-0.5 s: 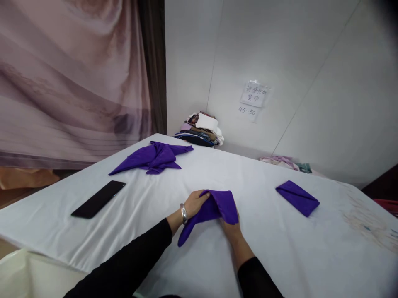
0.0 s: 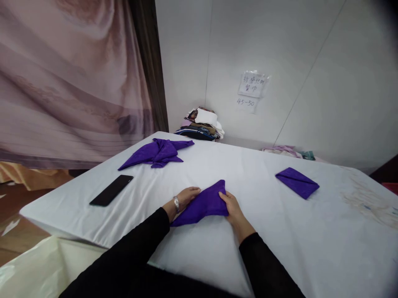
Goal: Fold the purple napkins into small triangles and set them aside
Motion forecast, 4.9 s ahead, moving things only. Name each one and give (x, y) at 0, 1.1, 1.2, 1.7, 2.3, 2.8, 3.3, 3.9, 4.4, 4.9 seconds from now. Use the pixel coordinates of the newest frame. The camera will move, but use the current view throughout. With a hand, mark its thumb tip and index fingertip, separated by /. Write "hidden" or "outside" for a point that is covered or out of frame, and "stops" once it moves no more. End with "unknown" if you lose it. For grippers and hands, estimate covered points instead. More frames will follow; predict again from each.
purple cloth napkin: (205, 205) (204, 188) (204, 188) (205, 193) (206, 200) (203, 200) (206, 200) (196, 200) (204, 201) (206, 209)
right hand: (218, 192)/(216, 192) (215, 197)/(215, 186) (214, 198)/(214, 187) (215, 202)/(213, 193) (235, 201)/(231, 195) (217, 203)/(212, 198) (189, 187)/(193, 185) (206, 189)/(208, 192) (237, 201)/(235, 200) (243, 241)/(242, 241)

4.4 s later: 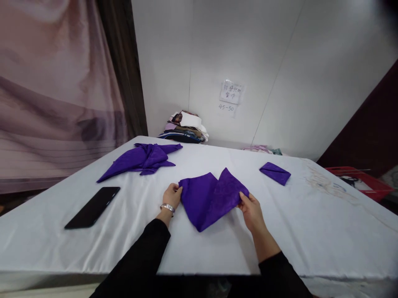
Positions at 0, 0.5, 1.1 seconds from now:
purple cloth napkin: (211, 198) (215, 204) (200, 206)
left hand: (182, 187)/(179, 190) (176, 180)/(173, 183) (215, 250)/(222, 223)
right hand: (241, 193)/(238, 193) (253, 224)/(252, 225) (220, 232)/(219, 237)

